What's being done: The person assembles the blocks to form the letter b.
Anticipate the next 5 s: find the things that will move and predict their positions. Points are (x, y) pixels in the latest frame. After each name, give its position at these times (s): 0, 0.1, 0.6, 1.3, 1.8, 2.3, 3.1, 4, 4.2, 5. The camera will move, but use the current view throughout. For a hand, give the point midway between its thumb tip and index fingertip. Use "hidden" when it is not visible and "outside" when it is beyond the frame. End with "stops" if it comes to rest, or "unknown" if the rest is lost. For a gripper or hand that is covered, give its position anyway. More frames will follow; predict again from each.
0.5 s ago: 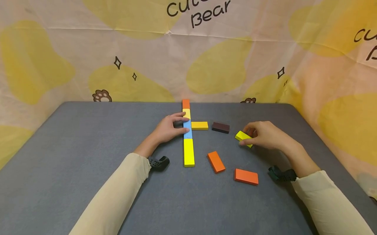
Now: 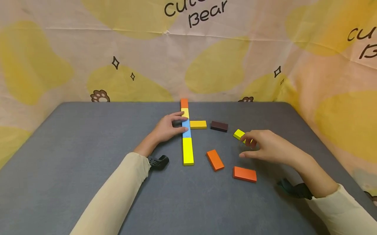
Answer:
red-orange rectangular block: (245, 174) (245, 174) (245, 173) (242, 159) (239, 156) (238, 154) hidden hidden (241, 152) (241, 152)
orange rectangular block: (215, 160) (215, 160) (215, 160) (215, 160) (215, 160) (215, 160) (213, 158) (208, 159) (207, 159) (204, 159)
right hand: (239, 152) (239, 159) (237, 173) (234, 164) (233, 160) (226, 158) (210, 158) (202, 161) (200, 160) (198, 161)

